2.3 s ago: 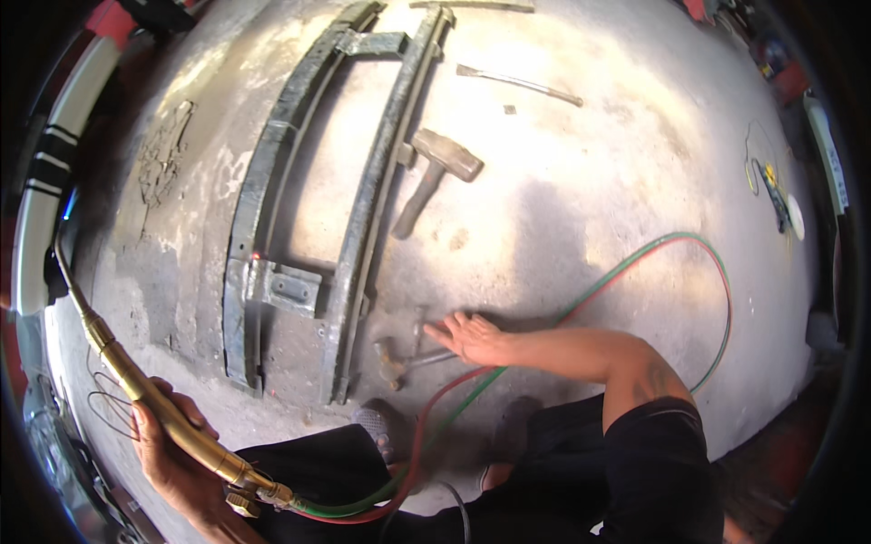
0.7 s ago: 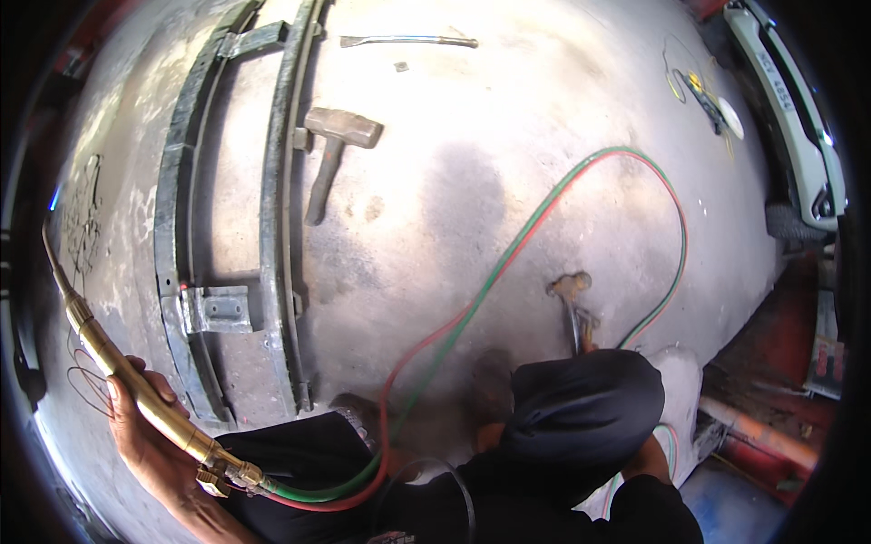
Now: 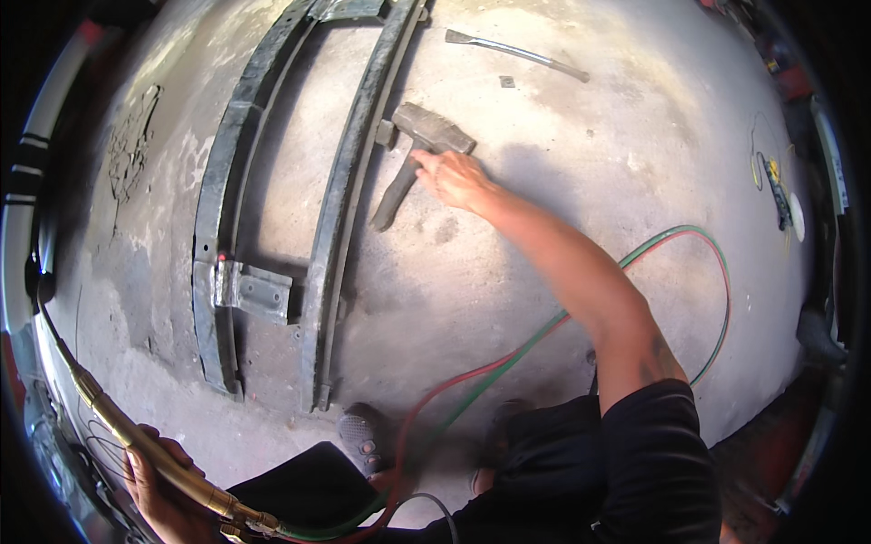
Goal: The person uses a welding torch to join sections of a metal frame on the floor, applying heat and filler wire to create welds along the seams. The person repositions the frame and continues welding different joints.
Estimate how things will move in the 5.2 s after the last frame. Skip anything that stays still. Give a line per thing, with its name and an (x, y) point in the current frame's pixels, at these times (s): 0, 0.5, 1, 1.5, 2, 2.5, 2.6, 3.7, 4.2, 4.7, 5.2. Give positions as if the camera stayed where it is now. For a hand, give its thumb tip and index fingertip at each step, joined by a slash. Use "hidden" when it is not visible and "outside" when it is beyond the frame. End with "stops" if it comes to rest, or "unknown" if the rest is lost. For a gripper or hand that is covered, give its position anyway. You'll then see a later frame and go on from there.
brass welding torch with hoses: (143, 443) (136, 449) (137, 443) (140, 354) (162, 368) (161, 416) (160, 414) (142, 421) (152, 438) (168, 428) (203, 372)
looped copper filler wire: (106, 449) (103, 457) (82, 427) (92, 421) (104, 415) (116, 408) (118, 408) (108, 431) (98, 430) (120, 421) (141, 348)
short sledgehammer: (422, 150) (441, 146) (594, 274) (650, 400) (646, 388) stops
small yellow-handled hammer: hidden hidden (613, 413) (613, 413) (613, 413) (643, 381) (661, 367) (569, 191) (568, 271) (570, 277) (611, 413)
long steel chisel: (517, 53) (517, 53) (517, 53) (517, 53) (517, 53) (517, 53) (517, 53) (543, 164) (559, 275) (558, 288) (605, 392)
left hand: (132, 442)/(145, 422) (131, 448)/(143, 428) (154, 434)/(148, 412) (157, 374)/(169, 351) (146, 342)/(165, 325) (147, 411)/(163, 395) (147, 411)/(164, 396) (142, 429)/(151, 406) (137, 433)/(152, 398) (159, 433)/(174, 410) (183, 363)/(204, 337)
right hand: (423, 177)/(422, 162) (417, 192)/(417, 190) (614, 302)/(601, 291) (621, 435)/(626, 423) (568, 445)/(591, 431) (611, 434)/(624, 426) (628, 416)/(639, 405) (577, 243)/(586, 219) (595, 293)/(589, 267) (588, 305)/(593, 293) (591, 432)/(597, 435)

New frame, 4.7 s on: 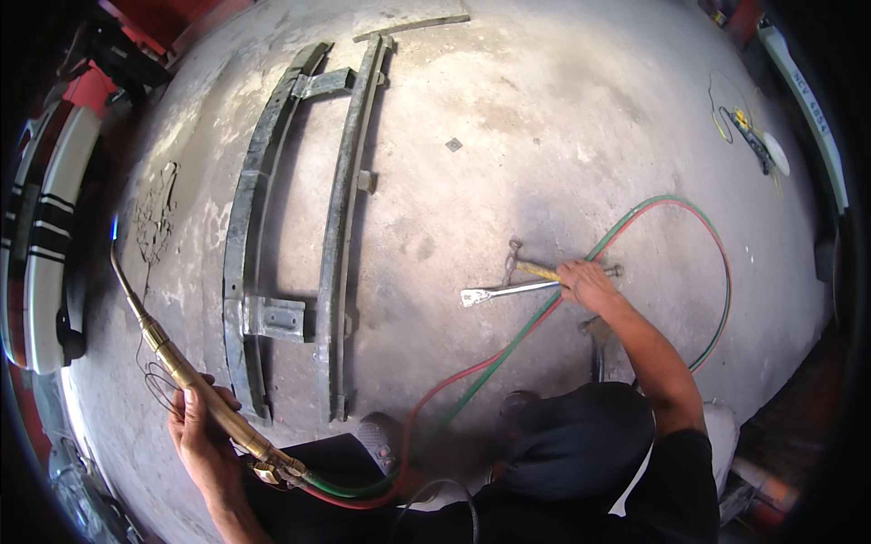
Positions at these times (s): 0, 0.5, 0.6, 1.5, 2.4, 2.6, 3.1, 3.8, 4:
brass welding torch with hoses: (197, 388) (229, 351) (230, 348) (279, 286) (547, 152) (606, 185) (668, 198) (531, 169) (547, 181)
looped copper filler wire: (159, 385) (182, 331) (191, 333) (279, 343) hidden hidden (467, 366) stops
small yellow-handled hammer: (544, 272) (635, 386) (624, 380) stops
long steel chisel: (538, 286) (628, 368) (613, 364) stops
narrow straight metal beam: (339, 218) (339, 218) (339, 218) (339, 218) (339, 218) (339, 218) (344, 247) (354, 228) (357, 221)
left hand: (190, 386)/(204, 378) (215, 338)/(231, 328) (216, 335)/(231, 330) (273, 266)/(280, 283) (431, 374)/(427, 349) (442, 391)/(445, 370) (355, 401)/(318, 380) (355, 400)/(331, 382) (365, 405)/(331, 382)
right hand: (565, 291)/(566, 278) (606, 415)/(614, 417) (606, 421)/(615, 420) (360, 446)/(320, 353) (586, 322)/(577, 209) (637, 320)/(631, 230) (697, 298)/(682, 236) (587, 270)/(571, 217) (594, 279)/(576, 227)

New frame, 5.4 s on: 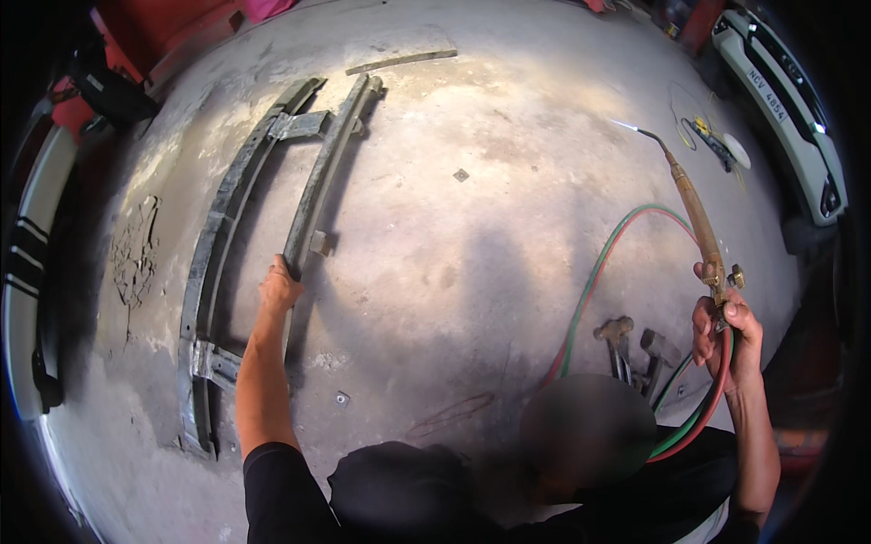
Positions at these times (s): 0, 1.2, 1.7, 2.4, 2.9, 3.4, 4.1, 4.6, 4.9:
brass welding torch with hoses: (701, 224) (674, 196) (680, 203) (675, 180) (687, 152) (715, 188) (689, 277) (637, 249) (708, 247)
narrow straight metal beam: (308, 211) (426, 375) (426, 375) (374, 320) (386, 324) (400, 375) (416, 373) (412, 362) (412, 362)
curved bumper beam with brackets: (215, 231) (215, 231) (305, 290) (329, 258) stops
left hand: (303, 287)/(286, 264) (296, 412)/(300, 404) (239, 379)/(257, 355) (421, 300)/(392, 269) (402, 342)/(392, 311) (400, 402)/(395, 363) (446, 384)/(443, 373) (462, 431)/(466, 417) (456, 421)/(457, 412)
right hand: (731, 299)/(700, 267) (718, 278)/(681, 239) (724, 281)/(691, 249) (724, 249)/(687, 227) (742, 284)/(690, 227) (753, 304)/(707, 243) (698, 331)/(651, 251) (659, 324)/(607, 277) (704, 310)/(665, 273)

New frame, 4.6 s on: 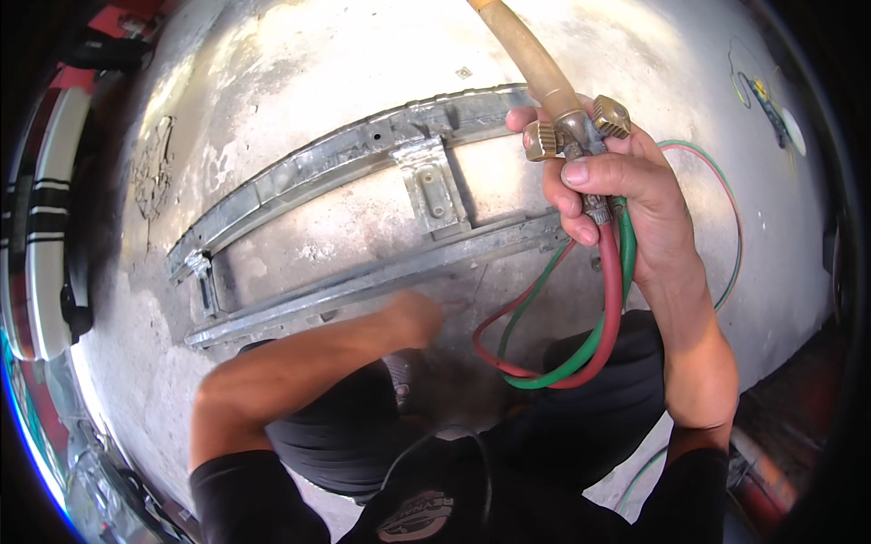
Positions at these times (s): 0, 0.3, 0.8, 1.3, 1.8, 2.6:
brass welding torch with hoses: (544, 79) (662, 102) (659, 90) (552, 226) (500, 236) (500, 236)
looped copper filler wire: hidden hidden hidden (369, 264) (380, 250) (409, 227)
left hand: (431, 333)/(438, 320) (435, 330)/(438, 321) (443, 339)/(430, 341) (363, 214)/(380, 236) (395, 238)/(385, 213) (410, 264)/(408, 241)
right hand: (581, 162)/(524, 121) (661, 171)/(609, 129) (668, 176)/(629, 117) (559, 291)/(557, 238) (504, 290)/(506, 252) (510, 290)/(503, 254)

